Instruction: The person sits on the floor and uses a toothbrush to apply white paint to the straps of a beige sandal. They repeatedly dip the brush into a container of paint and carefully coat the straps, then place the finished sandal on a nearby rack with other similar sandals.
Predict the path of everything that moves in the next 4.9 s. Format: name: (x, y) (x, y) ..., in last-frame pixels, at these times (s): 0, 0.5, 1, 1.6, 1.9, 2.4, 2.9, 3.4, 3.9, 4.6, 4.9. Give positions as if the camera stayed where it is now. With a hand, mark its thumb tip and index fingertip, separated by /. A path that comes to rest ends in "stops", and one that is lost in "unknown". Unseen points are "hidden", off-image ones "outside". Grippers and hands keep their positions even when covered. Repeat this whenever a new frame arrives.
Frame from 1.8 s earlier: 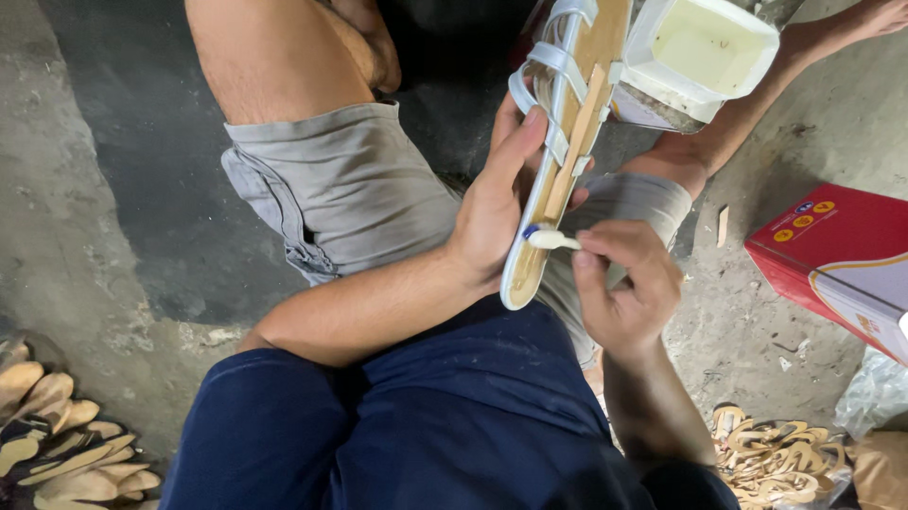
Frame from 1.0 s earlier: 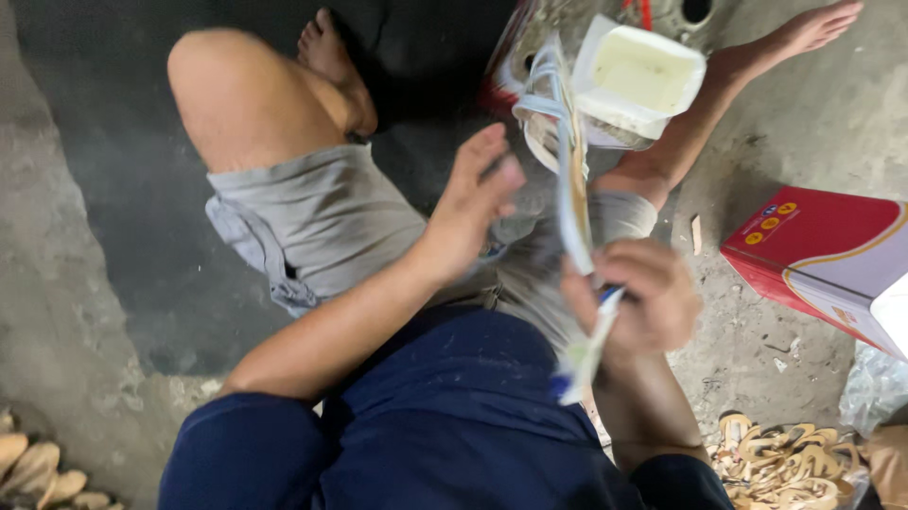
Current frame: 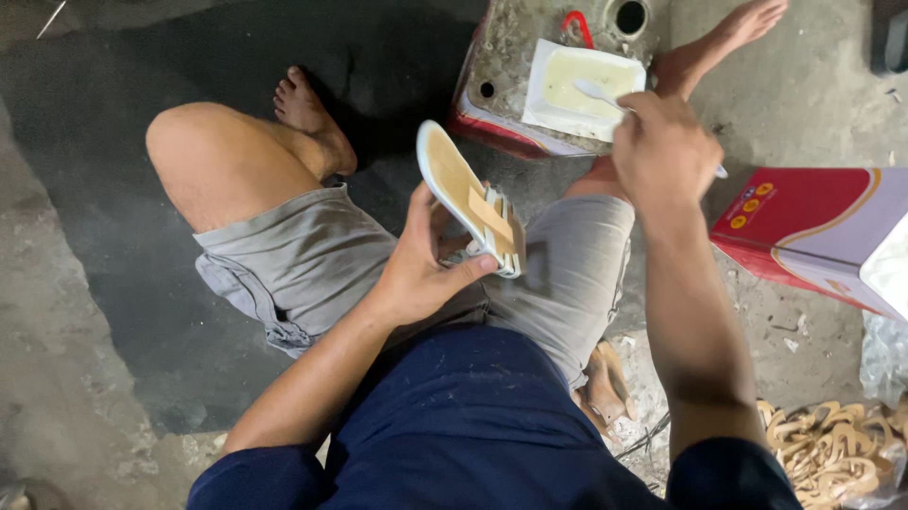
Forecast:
beige sandal with white straps: (475, 205) (502, 228) (489, 232) (502, 258) (484, 261) (466, 259) (466, 263) (467, 252) (451, 229) (457, 192) (476, 196)
white and blue toothbrush: (638, 116) (540, 264) (543, 258) (557, 234) (555, 245) (553, 274) (554, 307) (550, 308) (619, 168) (597, 185) (541, 246)
left hand: (491, 261)/(450, 171) (505, 271)/(488, 213) (503, 278)/(486, 209) (507, 334)/(500, 213) (502, 347)/(494, 205) (488, 348)/(482, 195) (482, 338)/(473, 190) (476, 330)/(474, 189) (438, 238)/(458, 201) (447, 236)/(455, 217) (475, 270)/(479, 243)
right hand: (629, 118)/(625, 105) (545, 269)/(539, 245) (538, 265)/(538, 249) (556, 237)/(560, 225) (555, 251)/(558, 237) (554, 277)/(555, 265) (559, 300)/(558, 290) (552, 301)/(552, 293) (625, 189)/(622, 178) (601, 192)/(599, 175) (544, 253)/(541, 239)

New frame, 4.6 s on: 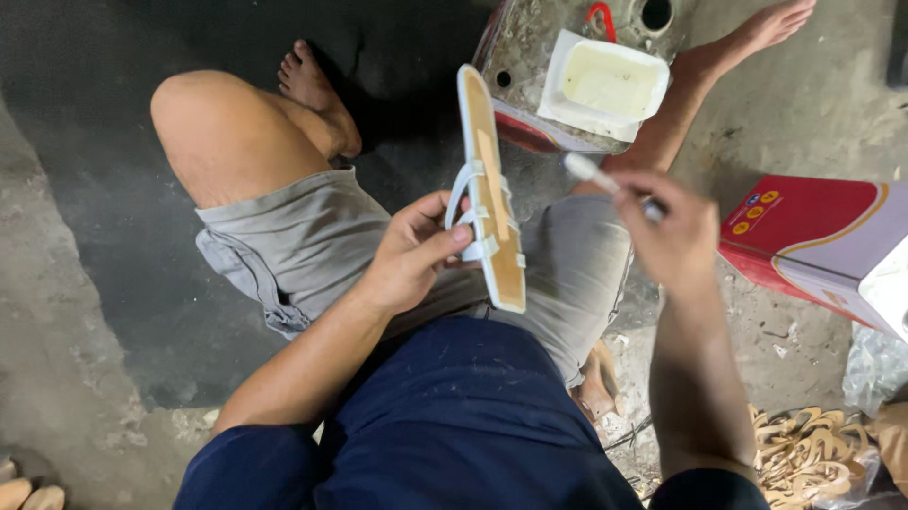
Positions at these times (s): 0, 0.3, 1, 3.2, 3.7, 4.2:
beige sandal with white straps: (491, 191) (517, 198) (505, 207) outside stops
white and blue toothbrush: (619, 190) (560, 250) (564, 266) hidden hidden outside
left hand: (464, 234)/(472, 215) (492, 271)/(497, 243) (495, 279)/(499, 249) (507, 14)/outside (474, 55)/(450, 11) (513, 24)/outside
right hand: (622, 197)/(621, 180) (562, 257)/(560, 242) (565, 270)/(566, 259) unknown

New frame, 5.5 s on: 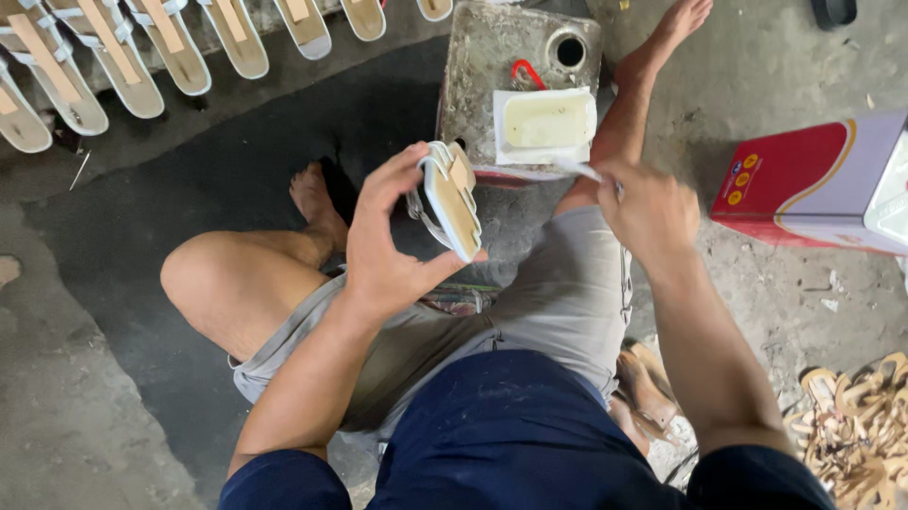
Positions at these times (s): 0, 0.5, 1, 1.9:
white and blue toothbrush: (602, 177) (529, 242) (537, 241) (537, 258)
beige sandal with white straps: (451, 201) (474, 194) (477, 200) (480, 228)
left hand: (478, 255)/(418, 174) (489, 266)/(462, 228) (493, 266)/(459, 231) (487, 291)/(450, 206)
right hand: (604, 184)/(604, 173) (533, 249)/(530, 233) (536, 243)/(537, 231) (533, 257)/(536, 248)

